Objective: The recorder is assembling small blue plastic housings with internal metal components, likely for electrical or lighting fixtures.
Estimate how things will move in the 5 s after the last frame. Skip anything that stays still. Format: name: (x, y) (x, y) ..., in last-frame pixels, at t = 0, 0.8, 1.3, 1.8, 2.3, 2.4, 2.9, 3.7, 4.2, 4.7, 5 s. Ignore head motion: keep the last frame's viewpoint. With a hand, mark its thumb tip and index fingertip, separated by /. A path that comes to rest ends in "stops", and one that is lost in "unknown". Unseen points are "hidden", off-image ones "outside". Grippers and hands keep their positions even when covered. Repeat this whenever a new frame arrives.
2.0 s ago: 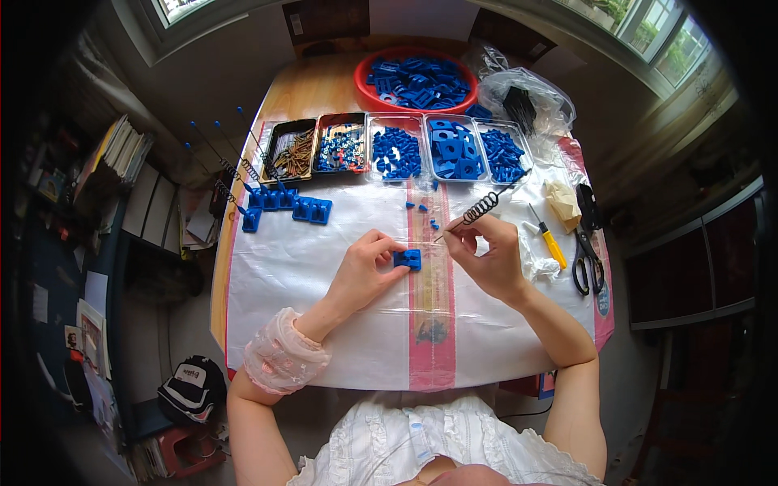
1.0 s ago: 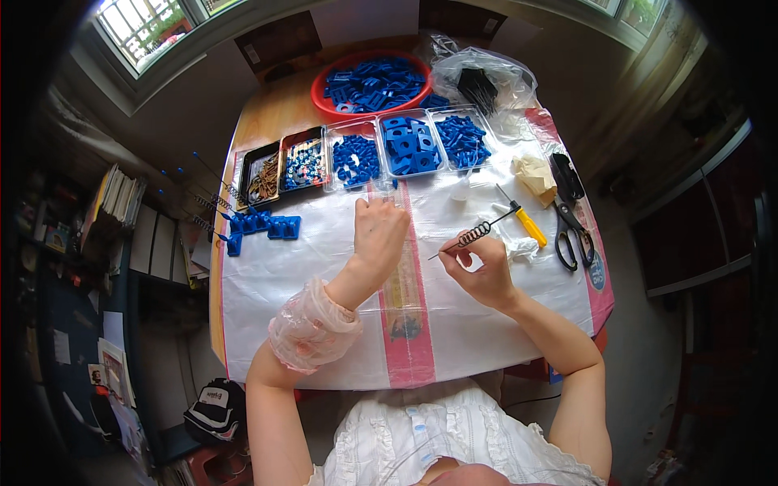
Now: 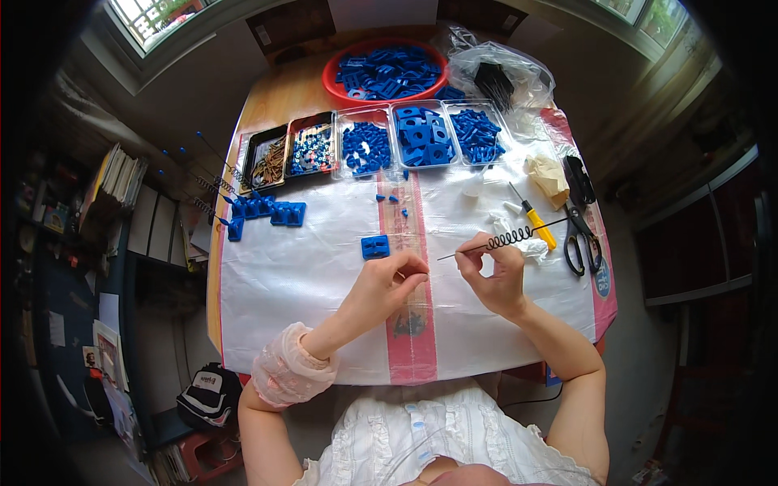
black coiled metal rod: (508, 238) (512, 251) (504, 248) (502, 241) (499, 241) (481, 245) (429, 263) (388, 252) (383, 246) (373, 245) (357, 242)
small blue plastic cap: hidden (428, 276) (430, 276) (432, 276) hidden hidden hidden (413, 259) stops
white glue bottle: (473, 190) (473, 190) (473, 190) (473, 190) (473, 190) (473, 190) (473, 190) (473, 190) (473, 190) (528, 201) (543, 196)
left hand: (424, 278)/(425, 270) (422, 275)/(432, 272) (424, 278)/(434, 273) (427, 277)/(433, 272) (417, 269)/(419, 262) (413, 266)/(416, 259) (416, 273)/(413, 244) (403, 259)/(401, 244) (398, 253)/(396, 239) (389, 250)/(385, 235) (372, 244)/(369, 234)
right hand: (458, 257)/(461, 254) (450, 271)/(453, 266) (449, 272)/(450, 268) (451, 269)/(452, 266) (462, 253)/(462, 251) (463, 250)/(464, 249) (463, 248)/(467, 252) (458, 244)/(464, 234) (474, 195)/(486, 179) (527, 203)/(525, 198) (554, 191)/(540, 189)

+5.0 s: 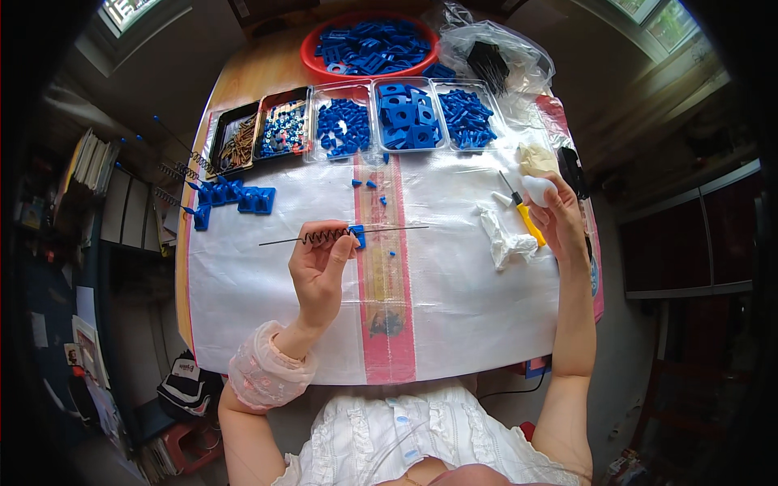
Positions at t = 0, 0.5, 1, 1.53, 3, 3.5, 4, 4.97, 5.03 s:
white glue bottle: (539, 191) (524, 197) (518, 201) (516, 204) (515, 206) (519, 206) (533, 215) stops
right hand: (551, 187)/(535, 183) (538, 188)/(524, 191) (533, 185)/(523, 199) (527, 187)/(522, 201) (528, 187)/(523, 203) (532, 189)/(527, 203) (540, 202)/(535, 207) stops

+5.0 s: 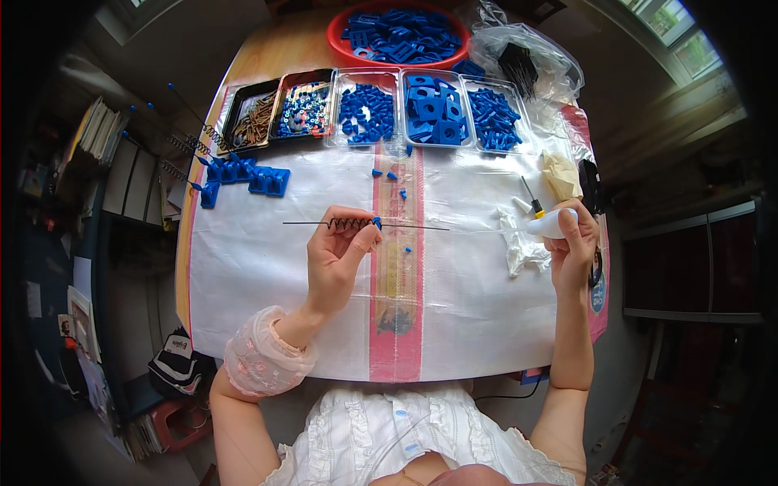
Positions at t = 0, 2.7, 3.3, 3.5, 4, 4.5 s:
black coiled metal rod: (354, 224) (351, 224) (352, 227) (355, 232) (423, 210) (427, 205)
white glue bottle: (551, 225) hidden (555, 199) (543, 197) (545, 196) (548, 171)
left hand: (372, 230)/(370, 218) (368, 229)/(370, 218) (372, 233)/(369, 218) (377, 236)/(373, 224) (427, 232)/(420, 215) (429, 225)/(418, 210)

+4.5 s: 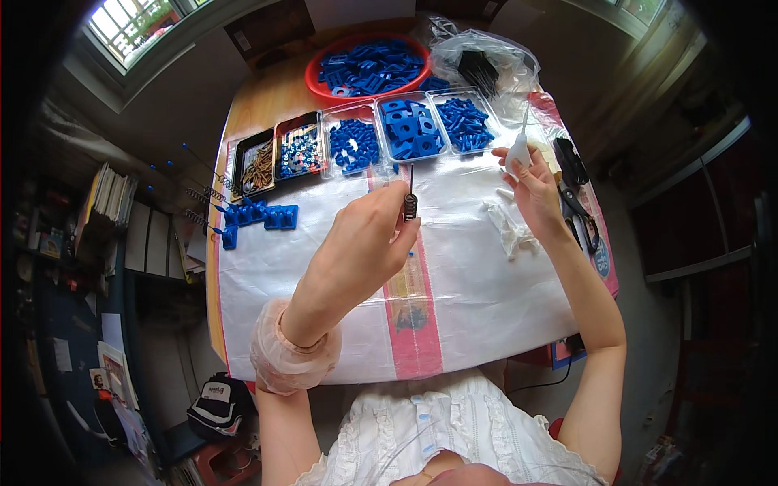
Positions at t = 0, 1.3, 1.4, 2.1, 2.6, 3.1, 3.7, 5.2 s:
black coiled metal rod: (410, 205) (405, 204) (404, 204) (410, 206) (417, 206) (460, 189) (486, 195) (510, 224)
small blue plastic cap: (410, 253) (410, 253) (410, 253) (410, 253) (410, 253) (410, 253) hidden (436, 250)
white glue bottle: (518, 156) (471, 180) stops
left hand: (415, 222)/(403, 211) (411, 221)/(397, 213) (411, 221)/(397, 213) (416, 223)/(404, 209) (423, 223)/(408, 216) (402, 253)/(399, 248) (412, 255)/(411, 248) (429, 248)/(440, 251)
right hand: (516, 156)/(514, 146) (464, 191)/(471, 179) (464, 191)/(471, 180) (454, 226)/(456, 219) (420, 232)/(420, 227) (450, 215)/(452, 212) (462, 216)/(463, 212) (463, 238)/(468, 237)

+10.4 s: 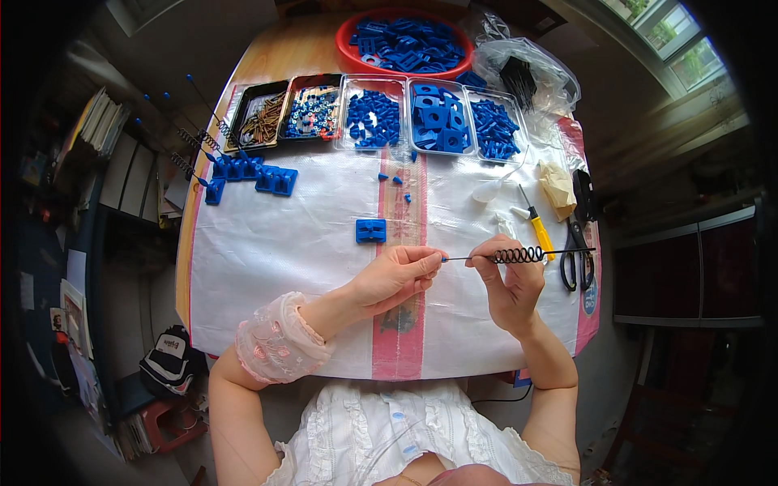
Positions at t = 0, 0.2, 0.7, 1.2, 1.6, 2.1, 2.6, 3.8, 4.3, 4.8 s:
black coiled metal rod: (518, 255) (518, 255) (513, 255) (508, 251) (471, 236) (433, 235) stops
small blue plastic cap: (445, 259) (445, 259) (445, 260) (445, 260) (432, 257) (418, 259) hidden hidden hidden hidden
crumpled white tissue: (503, 225) (503, 225) (503, 225) (503, 225) (503, 225) (503, 225) (503, 225) (450, 274) (473, 255) (471, 256)
left hand: (437, 256)/(448, 261) (437, 255)/(448, 261) (438, 256)/(449, 262) (439, 256)/(451, 260) (427, 244)/(436, 213) (424, 248)/(435, 230) stops
right hand: (471, 259)/(477, 257) (471, 259)/(477, 257) (470, 259)/(473, 258) (469, 257)/(475, 255) (448, 251)/(452, 248) (425, 251)/(422, 234) (465, 244)/(473, 230) (432, 280)/(433, 273) (420, 269)/(423, 263) (422, 263)/(426, 258)

